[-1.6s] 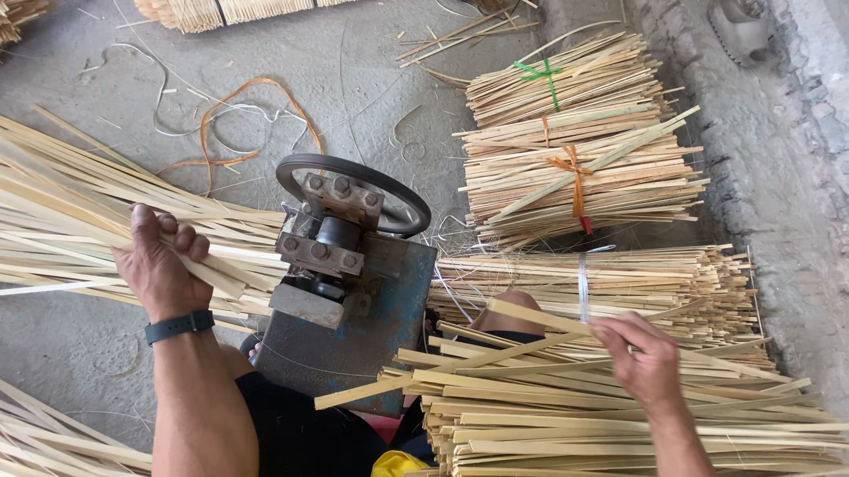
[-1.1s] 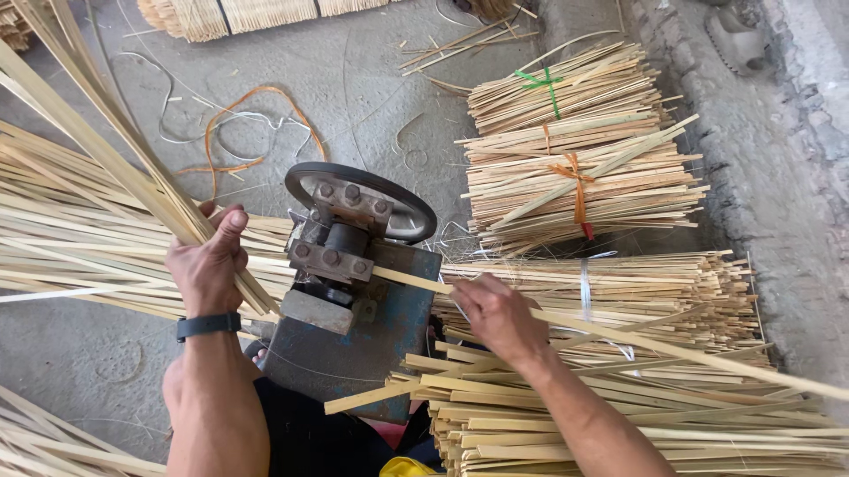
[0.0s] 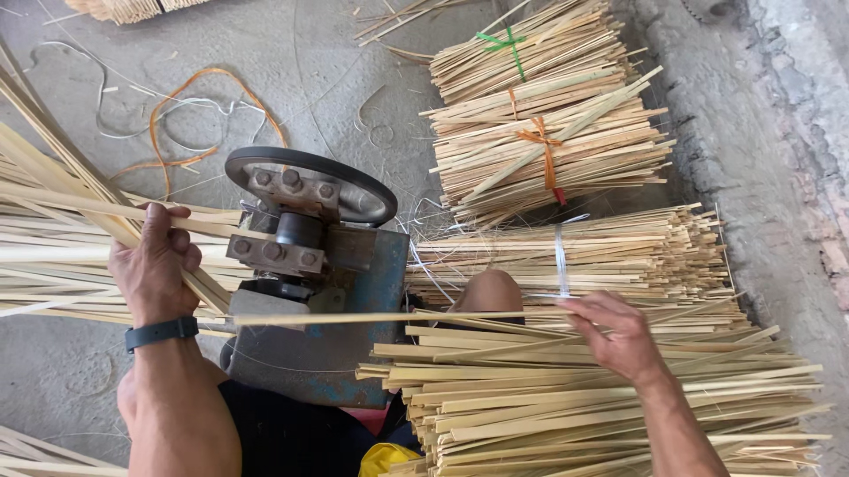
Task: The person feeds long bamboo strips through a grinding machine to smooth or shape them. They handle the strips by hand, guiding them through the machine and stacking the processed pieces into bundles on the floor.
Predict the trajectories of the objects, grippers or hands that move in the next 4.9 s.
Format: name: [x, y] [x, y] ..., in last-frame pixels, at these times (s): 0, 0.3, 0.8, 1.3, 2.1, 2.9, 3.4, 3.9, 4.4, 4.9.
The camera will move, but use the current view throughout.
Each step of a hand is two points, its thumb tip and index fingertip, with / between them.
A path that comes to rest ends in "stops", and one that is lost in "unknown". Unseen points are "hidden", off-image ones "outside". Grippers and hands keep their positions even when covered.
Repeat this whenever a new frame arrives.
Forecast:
bunch of long bamboo strips: [93, 192] [80, 220] [83, 215] [93, 196] [90, 198] [61, 207] [70, 183] [69, 180] [68, 213] [74, 207]
long bamboo strip: [100, 205] [87, 234] hidden hidden hidden hidden hidden hidden hidden hidden
long bamboo strip: [517, 315] [602, 300] [604, 306] [382, 264] [96, 210] hidden hidden hidden hidden hidden
long bamboo strip: hidden hidden hidden hidden [616, 316] [494, 290] [220, 236] [77, 199] hidden hidden
long bamboo strip: hidden hidden hidden hidden hidden hidden hidden [594, 344] [593, 304] [516, 295]
left hand: [151, 204]/[158, 215] [96, 214]/[119, 217] [141, 207]/[139, 217] [169, 202]/[159, 207] [144, 203]/[149, 211] [141, 208]/[133, 215] [165, 206]/[159, 205] [163, 207]/[156, 207] [114, 205]/[125, 218] [155, 210]/[141, 212]
right hand: [567, 324]/[559, 312] [610, 313]/[615, 296] [605, 315]/[617, 300] [520, 329]/[519, 319] [562, 321]/[557, 305] [439, 308]/[435, 300] [538, 332]/[535, 327] [536, 346]/[534, 336] [487, 296]/[483, 283] [451, 320]/[445, 308]

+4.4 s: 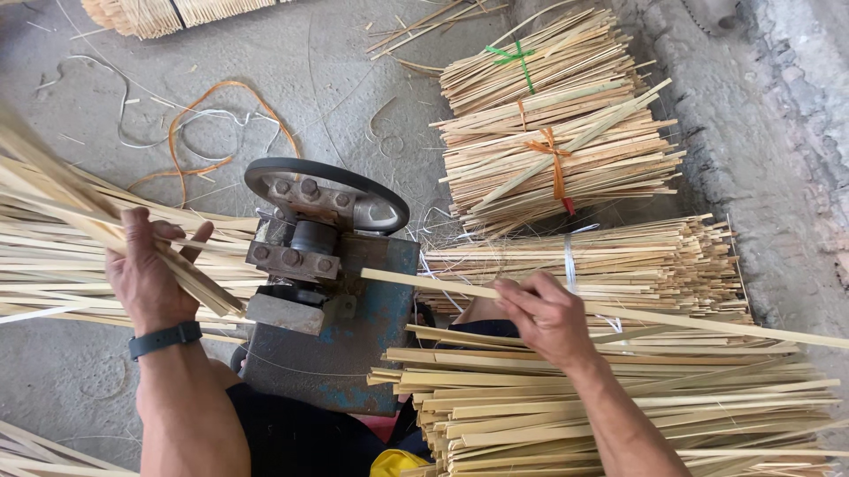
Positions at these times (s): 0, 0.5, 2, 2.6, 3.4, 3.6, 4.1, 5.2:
bunch of long bamboo strips: [93, 219] [98, 212] [88, 227] [111, 194] [82, 230] [96, 211] [99, 185] [81, 241]
long bamboo strip: [604, 310] [526, 301] hidden hidden hidden hidden hidden hidden
long bamboo strip: hidden hidden [457, 278] [151, 206] hidden hidden hidden hidden
long bamboo strip: hidden hidden hidden [608, 352] [597, 306] [582, 307] [367, 270] hidden
left hand: [136, 210]/[146, 223] [174, 215]/[160, 218] [153, 218]/[137, 221] [190, 211]/[185, 215] [142, 218]/[141, 227] [173, 218]/[168, 223] [188, 215]/[180, 218] [115, 219]/[124, 230]
right hand: [497, 302]/[493, 288] [460, 326]/[455, 314] [485, 338]/[481, 327] [557, 352]/[554, 344] [512, 301]/[508, 290] [490, 302]/[475, 292] [546, 345]/[544, 331] [488, 314]/[478, 302]

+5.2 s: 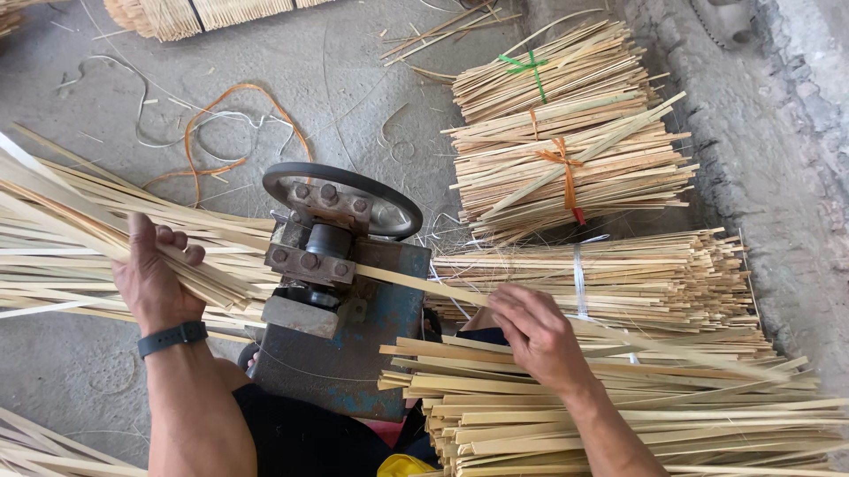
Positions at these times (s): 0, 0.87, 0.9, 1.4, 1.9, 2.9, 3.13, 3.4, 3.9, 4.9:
bunch of long bamboo strips: [106, 236] [123, 195] [124, 195] [104, 235] [112, 214] [121, 196] [108, 215] [105, 230] [112, 205] [113, 219]
long bamboo strip: [511, 306] [130, 201] [124, 197] hidden hidden hidden hidden hidden hidden hidden
long bamboo strip: hidden [632, 348] [633, 347] [592, 314] [456, 295] [120, 214] hidden hidden hidden hidden
long tan bamboo strip: hidden [573, 356] [573, 352] [557, 352] [557, 352] [581, 343] [589, 338] [631, 322] [599, 328] [147, 223]
left hand: [140, 215]/[146, 227] [200, 214]/[191, 212] [199, 213]/[190, 212] [142, 218]/[152, 228] [194, 217]/[178, 215] [188, 214]/[183, 214] [159, 215]/[165, 223] [147, 217]/[157, 228] [199, 221]/[190, 219] [191, 221]/[185, 215]
right hand: [500, 322]/[491, 310] [580, 344]/[573, 341] [580, 342]/[573, 340] [500, 298]/[498, 293] [514, 349]/[508, 340] [559, 349]/[553, 337] [565, 341]/[558, 329] [586, 327]/[579, 314] [552, 329]/[544, 315] [577, 339]/[571, 337]

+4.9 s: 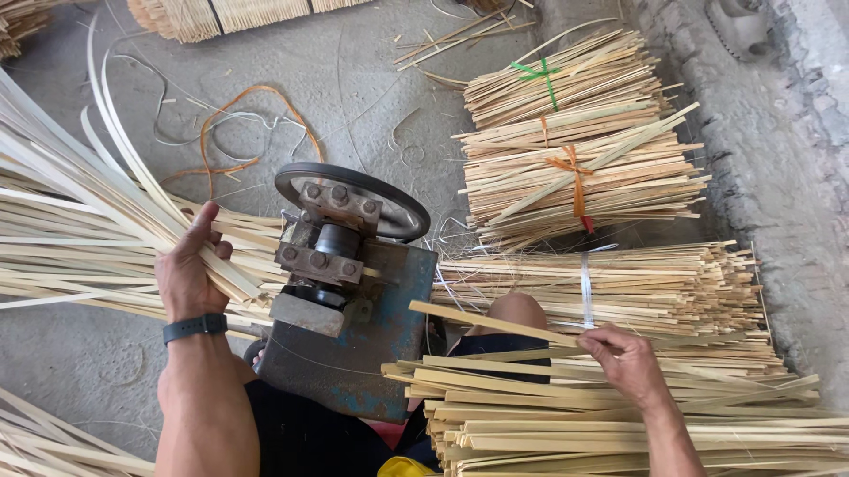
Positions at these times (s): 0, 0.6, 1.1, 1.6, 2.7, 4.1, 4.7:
bunch of long bamboo strips: [126, 212] [77, 245] [114, 197] [133, 184] outside hidden hidden
long bamboo strip: [617, 350] [610, 330] [373, 269] [197, 216] hidden hidden hidden
bunch of pale bamboo strips: hidden hidden hidden hidden hidden [457, 283] [250, 213]
left hand: [202, 216]/[195, 210] [114, 229]/[123, 240] [206, 222]/[192, 213] [213, 209]/[204, 206] outside [232, 210]/[226, 199] [233, 196]/[235, 183]
right hand: [582, 345]/[576, 343] [539, 319]/[540, 308] [532, 366]/[531, 347] [557, 401]/[557, 392] [523, 370]/[519, 357] [493, 334]/[485, 318] [571, 351]/[570, 348]

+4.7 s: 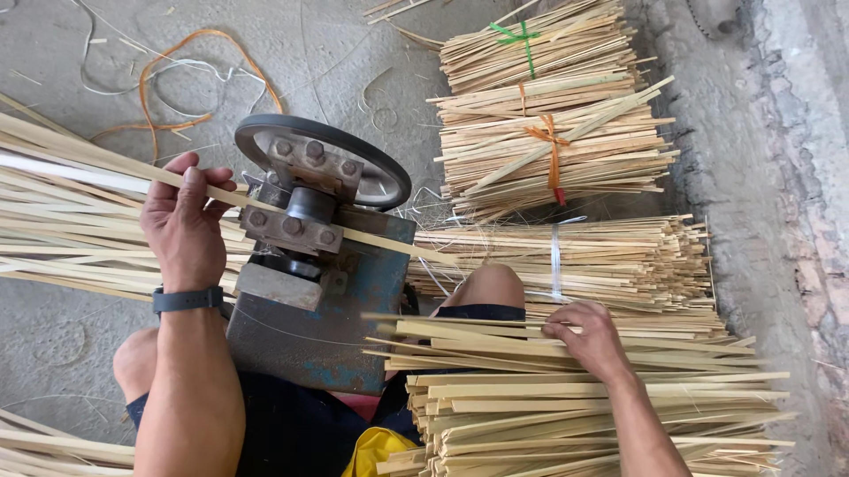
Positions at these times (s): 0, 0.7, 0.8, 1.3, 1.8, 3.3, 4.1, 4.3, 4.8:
bunch of pale bamboo strips: [212, 192] [83, 180] [80, 170] [102, 140] [80, 176] [66, 151] [75, 201] [63, 197] [90, 140]
long bamboo strip: [564, 329] [585, 309] [503, 281] [291, 229] [110, 184] hidden hidden hidden hidden
long bamboo strip: hidden hidden hidden [586, 341] [590, 314] [287, 228] hidden hidden hidden
long bamboo strip: hidden hidden hidden hidden hidden [573, 346] [579, 305] [509, 290] [292, 228]
left hand: [192, 172]/[193, 158] [97, 175]/[120, 170] [123, 169]/[140, 176] [157, 168]/[183, 173] [102, 173]/[121, 177] [147, 181]/[166, 184] [82, 193]/[120, 188] [69, 199]/[112, 193] [143, 168]/[168, 171]
right hand: [549, 330]/[547, 327] [520, 306]/[511, 291] [509, 305]/[501, 290] [552, 343]/[549, 334] [544, 313]/[540, 299] [550, 345]/[547, 339] [508, 290]/[506, 285] [485, 305]/[483, 291] [534, 342]/[532, 338]

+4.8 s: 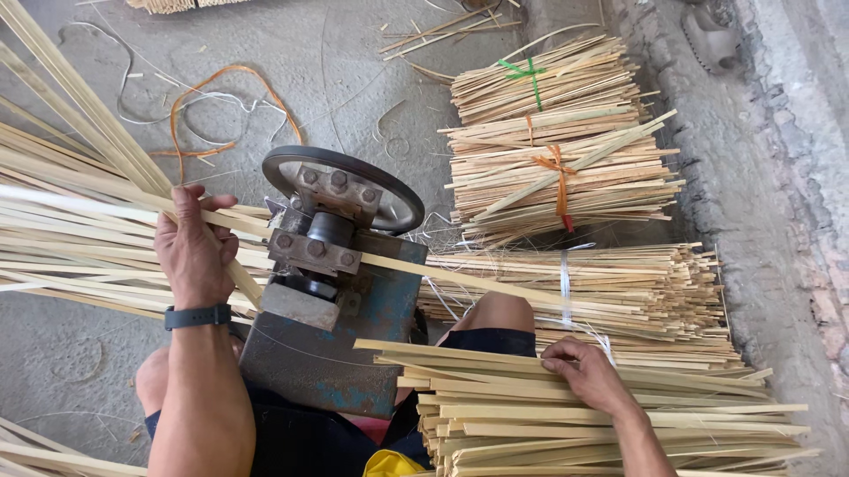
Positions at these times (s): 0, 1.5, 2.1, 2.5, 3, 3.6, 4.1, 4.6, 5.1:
bunch of pale bamboo strips: [133, 162] [126, 165] [83, 224] [120, 178] [82, 199] [105, 193] [136, 172] [91, 217] [124, 190]
long bamboo strip: hidden [603, 341] [503, 306] [305, 251] hidden hidden hidden hidden hidden
long bamboo strip: hidden hidden hidden [602, 387] [593, 328] [454, 292] [220, 211] hidden hidden
long bamboo strip: hidden hidden hidden hidden hidden hidden hidden [590, 326] [382, 270]
left hand: [177, 188]/[199, 191] [180, 191]/[190, 197] [83, 219]/[118, 219] [172, 193]/[181, 202] [105, 203]/[127, 206] [152, 196]/[156, 204] [182, 189]/[190, 202] [98, 210]/[130, 210] [180, 192]/[171, 196]
right hand: [545, 366]/[542, 362] [571, 336]/[566, 330] [521, 348]/[520, 336] [556, 384]/[550, 376] [501, 312]/[489, 295] [523, 365]/[518, 346] [568, 414]/[563, 405] [502, 305]/[494, 294] [622, 305]/[619, 294]

